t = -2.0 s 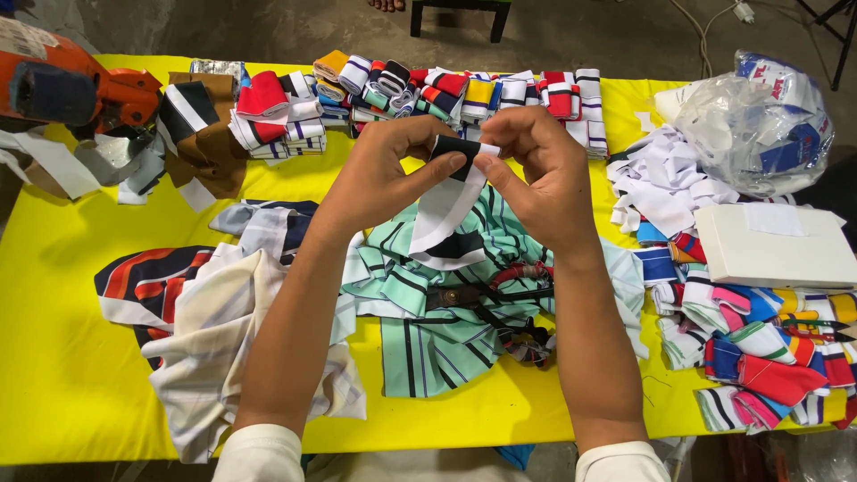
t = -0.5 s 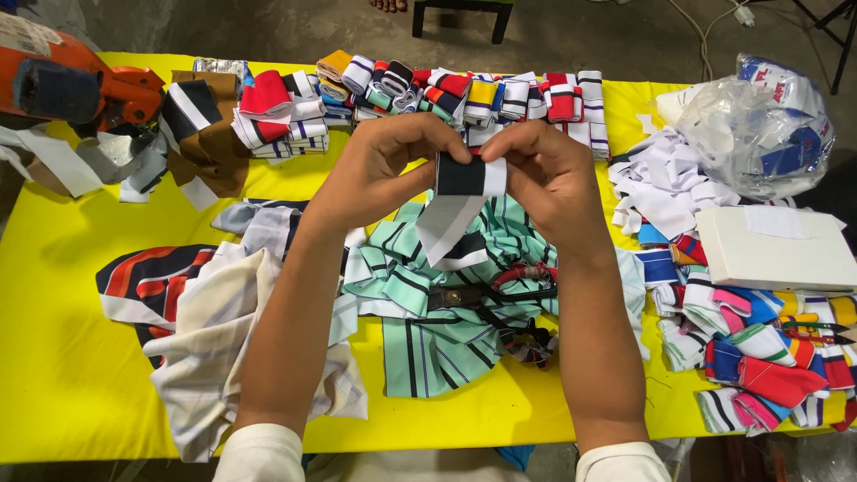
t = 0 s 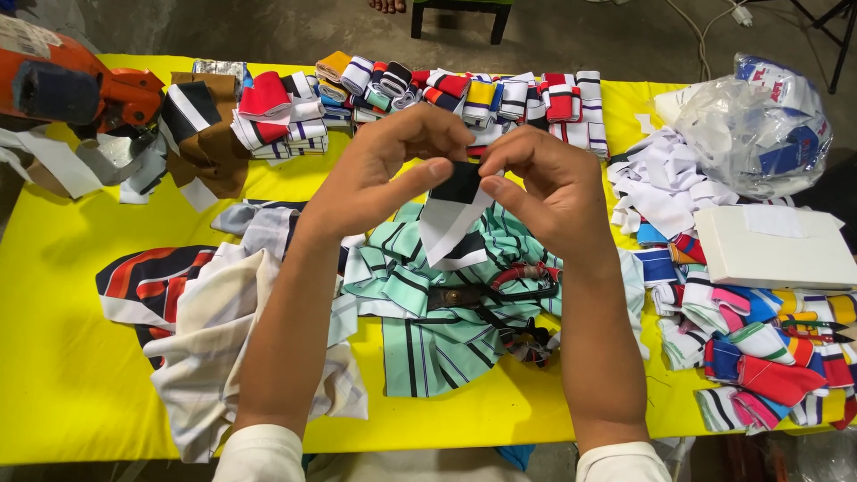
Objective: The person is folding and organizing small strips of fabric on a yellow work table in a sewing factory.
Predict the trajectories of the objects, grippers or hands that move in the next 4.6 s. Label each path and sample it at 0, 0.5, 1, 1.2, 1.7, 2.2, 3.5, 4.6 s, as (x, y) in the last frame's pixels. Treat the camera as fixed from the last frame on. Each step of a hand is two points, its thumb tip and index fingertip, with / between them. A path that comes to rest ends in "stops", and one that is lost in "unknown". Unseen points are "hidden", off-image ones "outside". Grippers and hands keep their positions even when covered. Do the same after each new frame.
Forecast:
black and white fabric strip: (459, 191) (465, 176) (470, 159) (475, 156) (466, 190) (471, 175) stops
left hand: (444, 170)/(474, 139) (460, 164)/(473, 144) (454, 159)/(460, 148) (458, 161)/(468, 142) (445, 171)/(465, 160) (470, 173)/(475, 154) (461, 168)/(473, 136) (460, 169)/(475, 136)
right hand: (485, 178)/(481, 172) (481, 173)/(480, 150) (477, 169)/(473, 145) (488, 162)/(483, 144) (492, 175)/(481, 166) (494, 159)/(494, 151) (493, 165)/(492, 149) (496, 167)/(491, 149)

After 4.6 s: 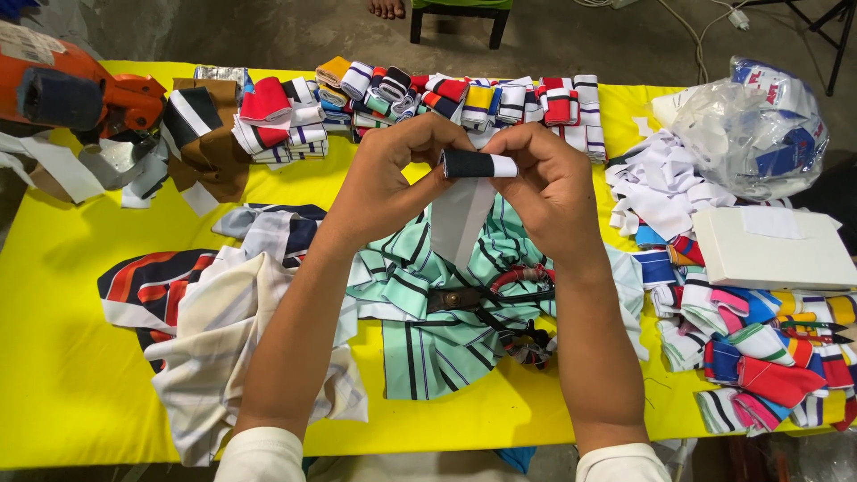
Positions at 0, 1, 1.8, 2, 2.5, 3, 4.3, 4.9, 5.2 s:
black and white fabric strip: (471, 174) (462, 199) (470, 167) (474, 166) (471, 168) (464, 201) (443, 217) (445, 209) (445, 208)
left hand: (458, 173)/(472, 140) (458, 185)/(473, 150) (455, 167)/(467, 138) (463, 169)/(472, 139) (460, 167)/(472, 139) (441, 172)/(473, 173) (439, 206)/(440, 196) (440, 215)/(446, 196) (436, 214)/(444, 198)
right hand: (494, 170)/(489, 153) (491, 184)/(479, 177) (481, 182)/(476, 162) (481, 175)/(476, 156) (485, 176)/(479, 154) (506, 181)/(489, 171) (444, 209)/(442, 204) (450, 210)/(447, 196) (455, 210)/(451, 198)

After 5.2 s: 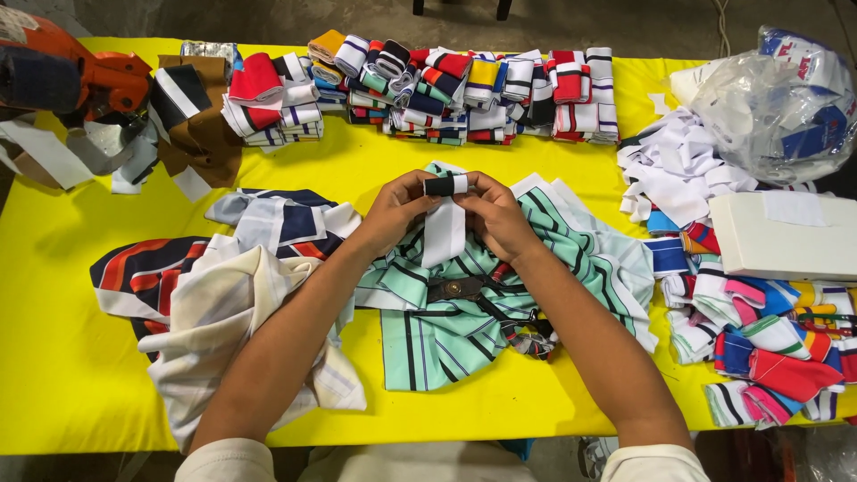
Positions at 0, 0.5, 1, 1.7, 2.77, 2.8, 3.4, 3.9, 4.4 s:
left hand: (436, 202)/(445, 185) (423, 183)/(436, 171) (432, 191)/(441, 183) (438, 196)/(440, 179) (437, 191)/(444, 189) (437, 189)/(445, 188) (434, 191)/(438, 178) (432, 191)/(435, 183) (435, 198)/(434, 175)
right hand: (456, 198)/(452, 185) (455, 194)/(457, 180) (440, 202)/(457, 152) (453, 192)/(449, 182) (453, 192)/(456, 174) (450, 193)/(454, 175) (446, 203)/(448, 186) (471, 195)/(452, 183) (449, 205)/(447, 202)

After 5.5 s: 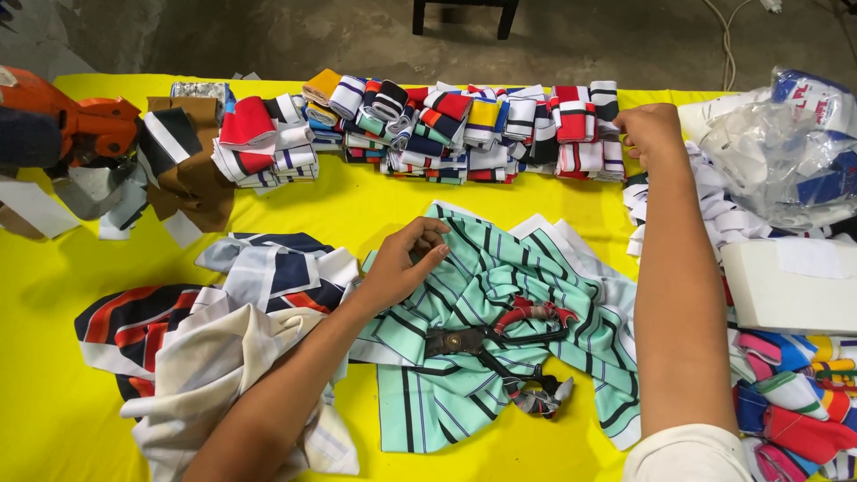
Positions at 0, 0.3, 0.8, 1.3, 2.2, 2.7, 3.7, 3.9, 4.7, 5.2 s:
mint green striped fabric: (491, 301) (491, 301) (491, 301) (491, 301) (476, 296) (486, 330) (476, 285) (478, 290) (492, 288) (470, 313)
light blue and navy fabric: (272, 269) (272, 269) (272, 269) (272, 269) (330, 276) (444, 263) (197, 288) (243, 331) stops
left hand: (445, 247)/(449, 229) (445, 244)/(449, 229) (448, 246)/(451, 230) (470, 284)/(467, 242) (335, 292)/(337, 259) (447, 214)/(460, 184) outside/(8, 270) (181, 153)/(140, 123) (391, 278)/(384, 223) (464, 286)/(496, 223)
right hand: (619, 125)/(620, 121) (622, 127)/(618, 123) (624, 121)/(628, 107) (634, 97)/(631, 94) (507, 270)/(498, 252) (449, 249)/(453, 232) (536, 257)/(549, 251) (519, 239)/(527, 233) (629, 209)/(651, 187) (480, 292)/(473, 267)

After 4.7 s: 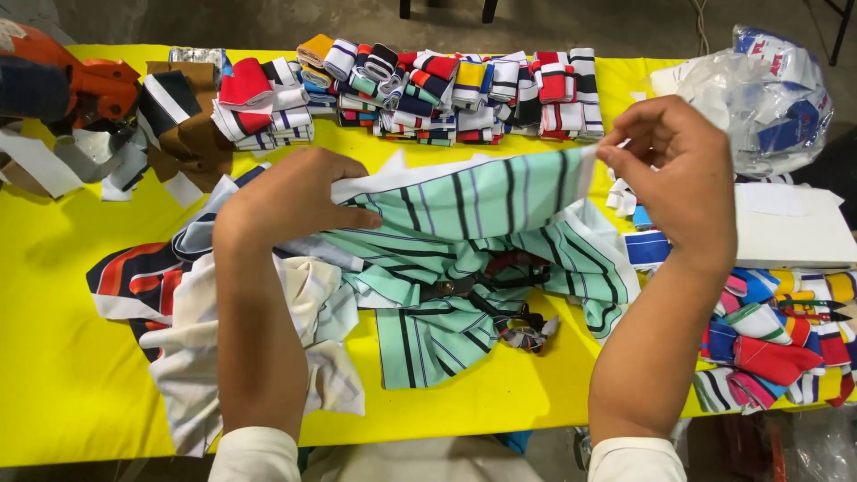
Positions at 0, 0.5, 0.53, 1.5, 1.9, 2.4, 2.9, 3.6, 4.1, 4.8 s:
mint green striped fabric: (475, 234) (456, 257) (455, 257) (490, 228) (449, 237) (466, 212) (509, 213) (426, 195) (453, 230) (275, 180)
left hand: (380, 226)/(373, 179) (449, 227)/(477, 169) (447, 226)/(475, 167) (455, 226)/(471, 197) (444, 184)/(455, 128) (439, 197)/(437, 137) (462, 272)/(463, 238) (376, 181)/(394, 133) (393, 257)/(427, 214) (254, 177)/(273, 149)
right hand: (598, 153)/(617, 129) (463, 234)/(457, 213) (467, 226)/(461, 213) (539, 139)/(529, 131) (471, 248)/(456, 204) (515, 231)/(504, 186) (520, 198)/(510, 147) (490, 238)/(479, 167) (531, 241)/(527, 181) (452, 264)/(440, 227)

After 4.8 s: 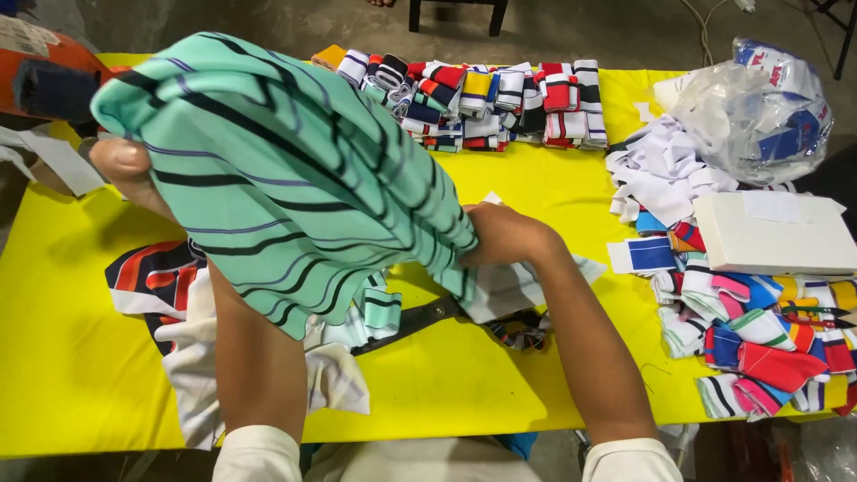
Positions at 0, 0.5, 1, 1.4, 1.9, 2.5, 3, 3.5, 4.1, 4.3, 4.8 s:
mint green striped fabric: (295, 181) (454, 199) (498, 224) (480, 273) (496, 247) (478, 257) (489, 240) (495, 239) (501, 207) (496, 208) (505, 210)
left hand: (277, 176)/(295, 150) (235, 168)/(248, 153) (361, 174)/(305, 183) (467, 252)/(497, 202) (350, 237)/(361, 195) (376, 258)/(355, 234) (428, 302)/(416, 273) (399, 240)/(401, 216) (393, 197)/(395, 184) (455, 266)/(460, 242) (450, 240)/(437, 237)
right hand: (463, 266)/(451, 230) (585, 189)/(564, 145) (757, 167)/(774, 100) (578, 275)/(554, 157) (636, 157)/(663, 134) (588, 251)/(593, 223) (564, 279)/(556, 248) (549, 279)/(546, 243) (539, 228)/(532, 200) (547, 277)/(534, 239) (568, 274)/(557, 241)

